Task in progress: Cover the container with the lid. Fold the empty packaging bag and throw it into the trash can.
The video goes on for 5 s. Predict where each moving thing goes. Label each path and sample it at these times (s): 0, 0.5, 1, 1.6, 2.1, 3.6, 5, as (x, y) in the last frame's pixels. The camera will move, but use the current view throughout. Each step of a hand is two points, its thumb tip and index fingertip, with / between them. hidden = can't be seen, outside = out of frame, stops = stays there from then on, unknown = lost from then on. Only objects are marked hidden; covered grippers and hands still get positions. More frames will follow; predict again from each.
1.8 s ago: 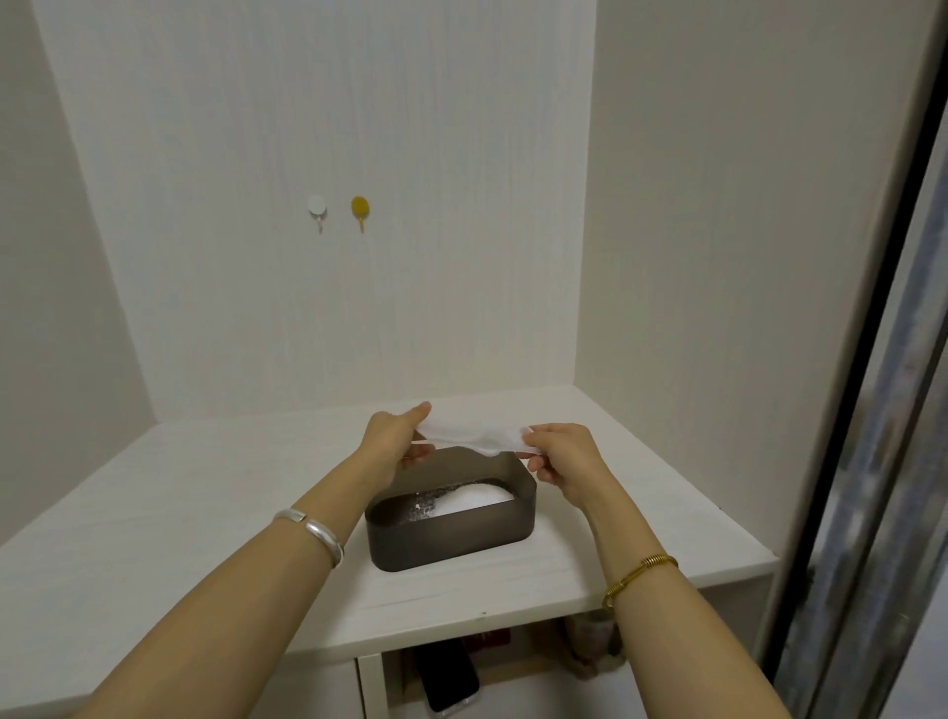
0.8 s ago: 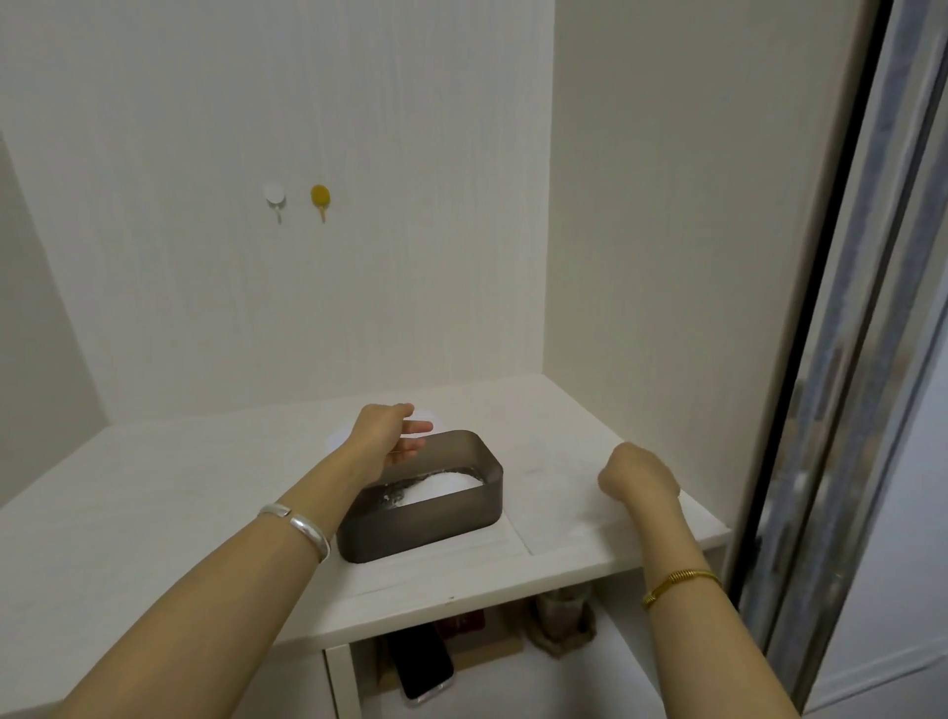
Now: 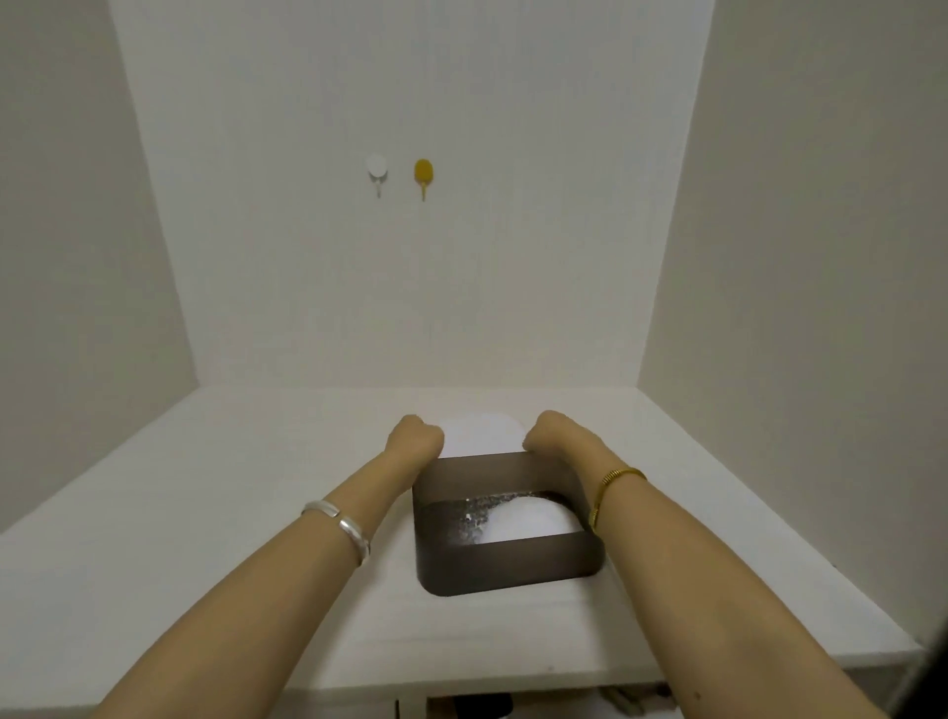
translucent plastic bag with red label: hidden hidden hidden (641, 566) (641, 566) (641, 566) (675, 561)
white rectangular lid: (481, 436) (478, 428) (485, 425) (509, 401) (565, 427) (525, 511) (524, 529)
left hand: (424, 444)/(432, 449) (434, 456)/(434, 453) (424, 447)/(427, 435) (415, 420)/(426, 399) (428, 373)/(444, 387) (412, 476)/(408, 443) (575, 461)/(582, 459)
right hand: (537, 443)/(538, 457) (525, 448)/(534, 444) (535, 431)/(535, 433) (568, 419)/(562, 416) (627, 362)/(590, 395) (582, 495)/(582, 453) (732, 549)/(730, 566)

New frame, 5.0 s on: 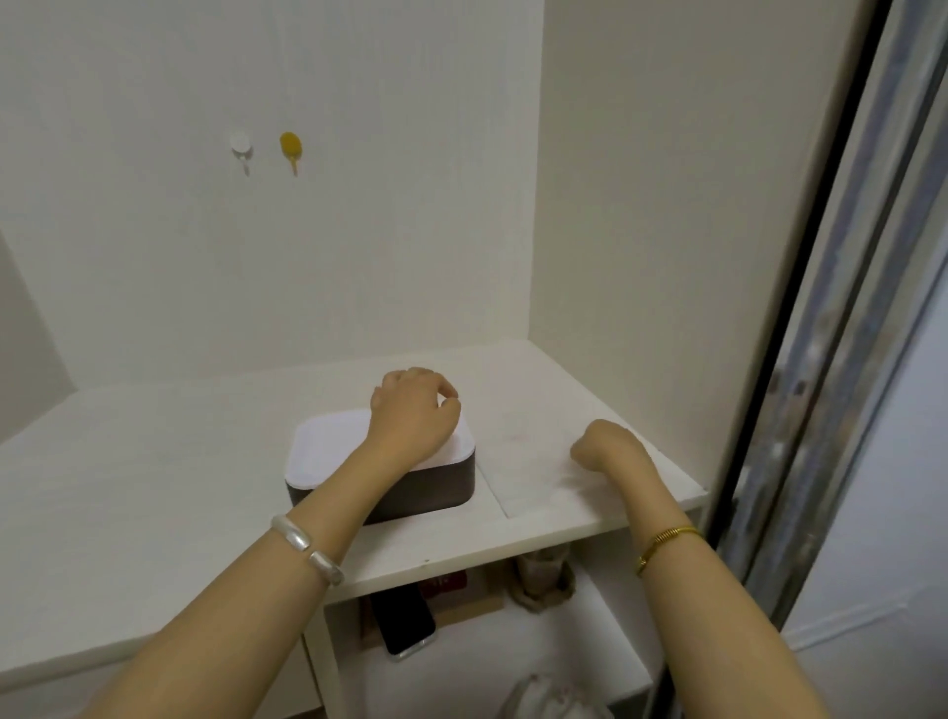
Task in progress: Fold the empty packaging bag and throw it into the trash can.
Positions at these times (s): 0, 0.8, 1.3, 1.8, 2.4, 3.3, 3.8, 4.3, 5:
translucent plastic bag with red label: (541, 467) (520, 389) (502, 352) (477, 367) (474, 385) (472, 402) (463, 385) (472, 397) (569, 431)
left hand: (443, 395)/(454, 394) (492, 401)/(500, 386) (452, 325)/(465, 331) (427, 383)/(447, 377) (419, 387)/(430, 381) (438, 414)/(444, 401) (414, 409)/(430, 403) (424, 399)/(434, 392) (517, 414)/(527, 416)
right hand: (584, 450)/(583, 463) (570, 346)/(559, 337) (546, 337)/(555, 342) (529, 382)/(509, 366) (528, 390)/(512, 386) (507, 401)/(506, 401) (513, 403)/(502, 389) (533, 388)/(513, 392) (612, 428)/(613, 413)

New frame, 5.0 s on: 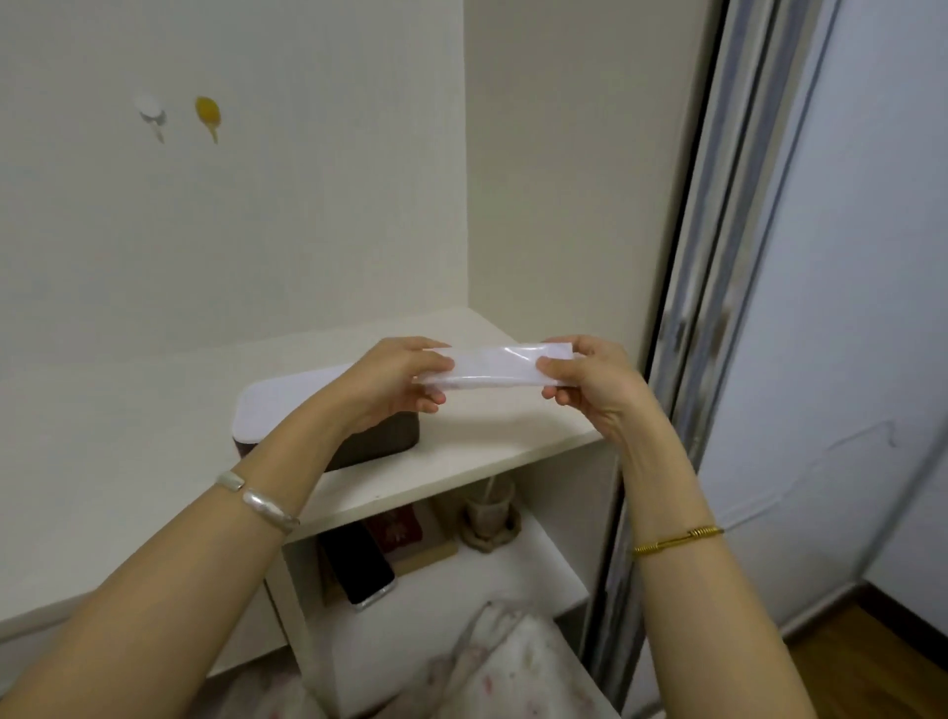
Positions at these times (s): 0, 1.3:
translucent plastic bag with red label: (496, 366) outside
left hand: (450, 356)/(460, 358) (860, 637)/(868, 626)
right hand: (535, 364)/(535, 351) outside

